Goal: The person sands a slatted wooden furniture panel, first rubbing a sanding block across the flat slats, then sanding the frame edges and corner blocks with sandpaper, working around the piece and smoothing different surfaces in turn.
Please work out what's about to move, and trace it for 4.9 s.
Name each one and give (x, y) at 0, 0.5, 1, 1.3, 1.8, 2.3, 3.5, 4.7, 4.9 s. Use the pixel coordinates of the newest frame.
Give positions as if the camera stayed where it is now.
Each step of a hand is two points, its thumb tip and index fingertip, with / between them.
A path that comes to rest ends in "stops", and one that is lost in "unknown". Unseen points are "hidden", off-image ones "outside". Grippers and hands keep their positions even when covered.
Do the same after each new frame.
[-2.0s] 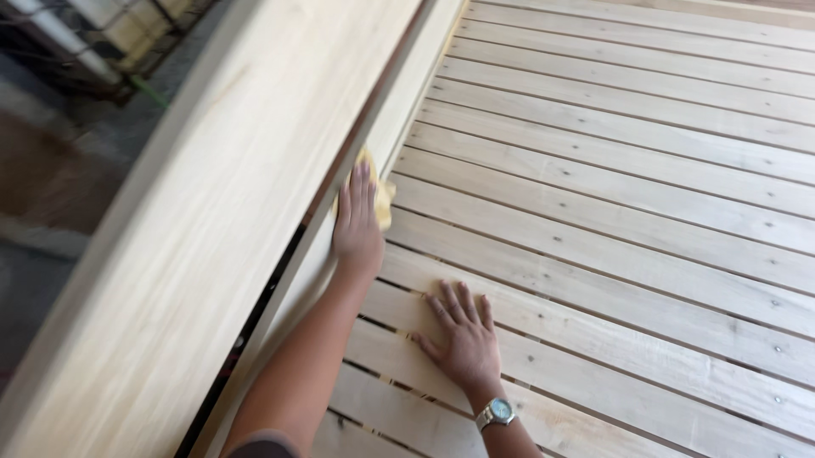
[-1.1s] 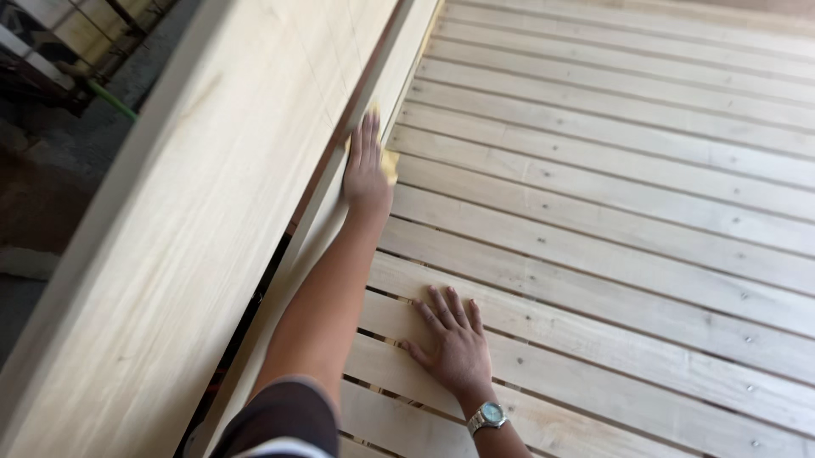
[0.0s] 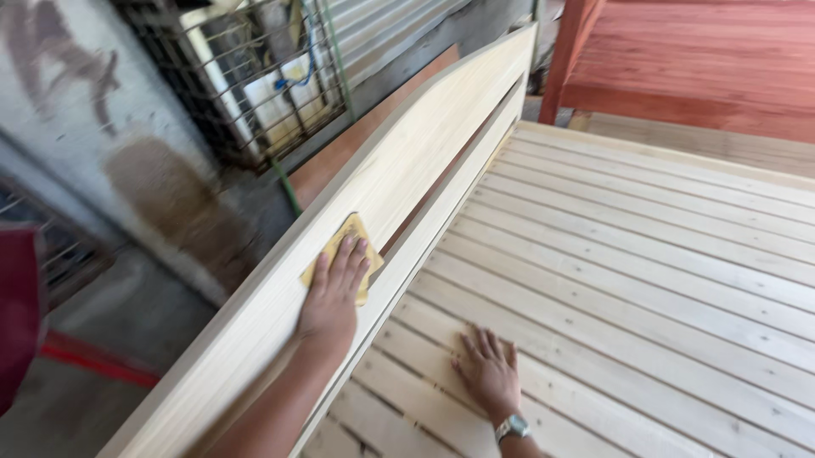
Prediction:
yellow sandpaper sheet: (344, 258) (356, 252) (413, 156) (322, 266) (392, 187) (252, 373) outside outside outside
left hand: (351, 294)/(366, 253) (361, 282)/(378, 245) (419, 195)/(423, 169) (335, 293)/(355, 253) (400, 216)/(399, 178) (241, 401)/(277, 349) outside outside outside
right hand: (451, 362)/(463, 333) (452, 355)/(467, 327) (455, 356)/(471, 329) (457, 354)/(471, 328) (466, 353)/(478, 323) outside/(424, 431) outside outside outside

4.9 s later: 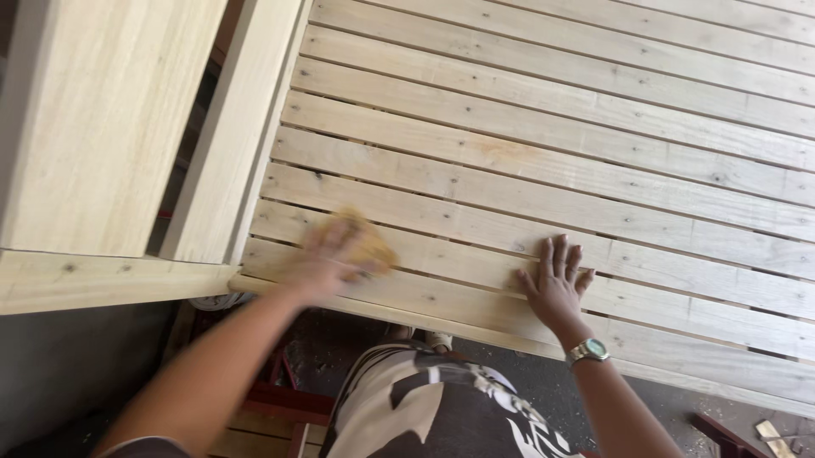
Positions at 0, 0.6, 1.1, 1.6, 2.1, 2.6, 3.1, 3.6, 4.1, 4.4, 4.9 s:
yellow sandpaper sheet: (353, 244) (396, 235) (443, 235) (470, 224) (475, 215) (413, 165) (321, 114) (491, 186) (424, 174) (608, 288) (445, 268)
left hand: (365, 280)/(386, 252) (411, 262)/(413, 227) (446, 252)/(434, 212) (475, 248)/(473, 217) (484, 235)/(490, 203) (438, 186)/(413, 152) (361, 129)/(340, 128) (505, 209)/(519, 190) (460, 191)/(454, 156) (622, 329)/(633, 309) (462, 295)/(470, 261)
right hand: (521, 271)/(552, 240) (508, 248)/(535, 215) (503, 251)/(528, 217) (496, 255)/(522, 219) (490, 263)/(523, 222) (491, 263)/(522, 228) (497, 278)/(517, 242) (500, 270)/(518, 238) (571, 254)/(544, 239) (669, 256)/(644, 244) (664, 303)/(644, 291)

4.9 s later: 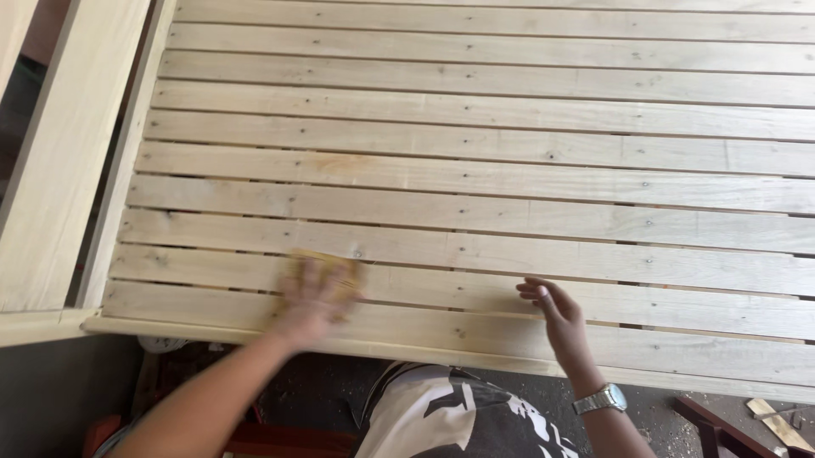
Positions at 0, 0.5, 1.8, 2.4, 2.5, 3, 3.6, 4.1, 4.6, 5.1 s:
yellow sandpaper sheet: (322, 282) (466, 246) (403, 138) (235, 95) (280, 82) (406, 32) (506, 47) (308, 31) (395, 42) (255, 30)
left hand: (344, 307)/(348, 272) (480, 278)/(476, 238) (431, 156)/(428, 122) (276, 89)/(250, 77) (312, 66)/(284, 57) (421, 37)/(412, 27) (523, 42)/(515, 50) (322, 23)/(319, 43) (412, 51)/(403, 34) (279, 24)/(242, 16)
right hand: (539, 287)/(527, 278) (518, 232)/(508, 228) (496, 179)/(493, 173) (520, 71)/(543, 45) (515, 68)/(541, 38) (511, 84)/(531, 56) (506, 96)/(535, 58) (508, 103)/(541, 61) (464, 67)/(488, 35) (423, 58)/(438, 25)

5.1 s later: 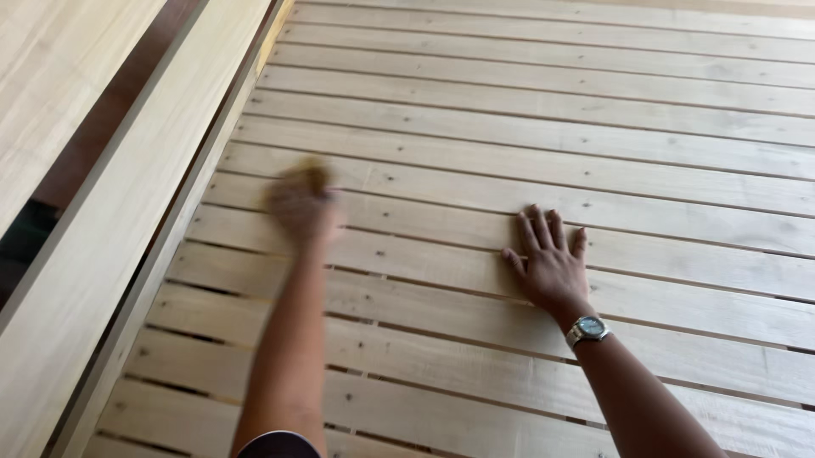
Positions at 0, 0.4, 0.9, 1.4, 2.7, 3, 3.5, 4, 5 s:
yellow sandpaper sheet: (299, 187) (285, 187) (367, 206) (349, 207) (318, 205) (608, 248) (353, 225) (636, 264) (398, 242)
left hand: (329, 183)/(287, 170) (311, 192)/(296, 179) (390, 221)/(365, 185) (376, 220)/(359, 187) (356, 210)/(322, 184) (649, 281)/(642, 246) (368, 240)/(362, 204) (666, 295)/(649, 246) (416, 257)/(392, 227)
right hand: (504, 250)/(524, 210) (510, 255)/(526, 215) (509, 255)/(526, 215) (509, 253)/(525, 213) (659, 278)/(697, 249) (672, 277)/(701, 247) (687, 281)/(713, 252) (690, 281)/(713, 250) (495, 275)/(512, 239)

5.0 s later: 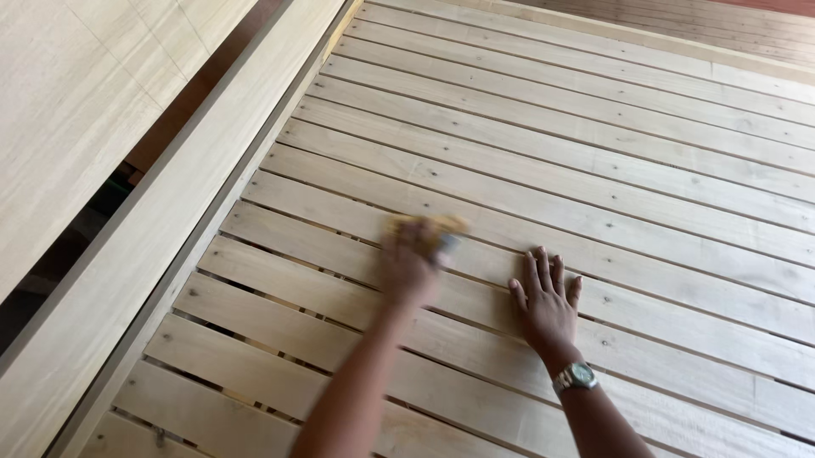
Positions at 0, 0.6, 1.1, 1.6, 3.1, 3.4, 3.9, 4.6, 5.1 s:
yellow sandpaper sheet: (427, 235) (454, 227) (299, 251) (523, 415) (574, 419) outside (627, 351) (505, 270) outside
left hand: (441, 251)/(423, 220) (480, 245)/(459, 207) (330, 260)/(303, 237) (533, 451)/(547, 423) (609, 442)/(582, 400) outside (645, 392)/(659, 356) (556, 279)/(532, 248) outside
right hand: (513, 279)/(533, 249) (510, 284)/(534, 253) (656, 444)/(688, 413) outside outside outside outside/(800, 455) (801, 396)/outside (804, 407)/outside

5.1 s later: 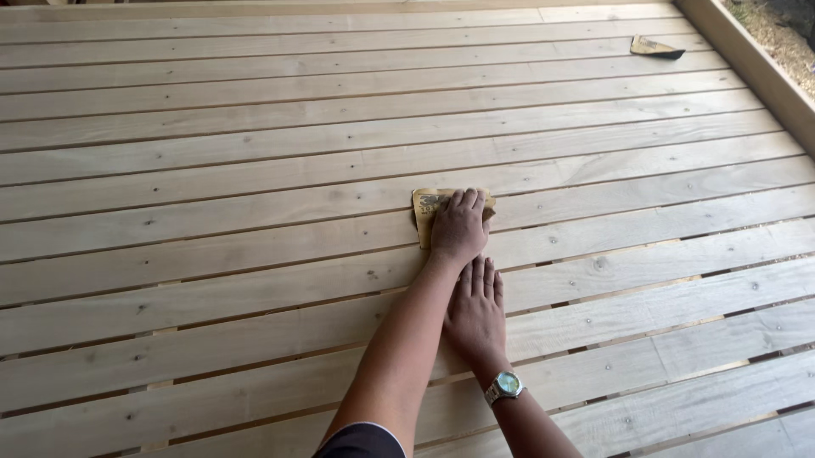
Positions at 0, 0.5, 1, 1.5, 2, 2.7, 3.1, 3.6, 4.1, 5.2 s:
yellow sandpaper sheet: (450, 214) (318, 231) (464, 214) (142, 264) (422, 328) (404, 305) (615, 361) (326, 429) outside outside
left hand: (491, 216)/(482, 191) (366, 224)/(354, 211) (502, 218)/(486, 195) (185, 256)/(179, 235) (431, 372)/(438, 338) (454, 337)/(441, 286) (637, 397)/(639, 369) (378, 427)/(353, 389) outside outside
right hand: (438, 293)/(476, 256) (434, 289)/(470, 254) (435, 295)/(472, 258) (438, 288)/(472, 254) (461, 334)/(481, 301) outside/(544, 428) (668, 416)/(675, 380) (595, 428)/(598, 381) (616, 412)/(605, 379) outside/(736, 445)

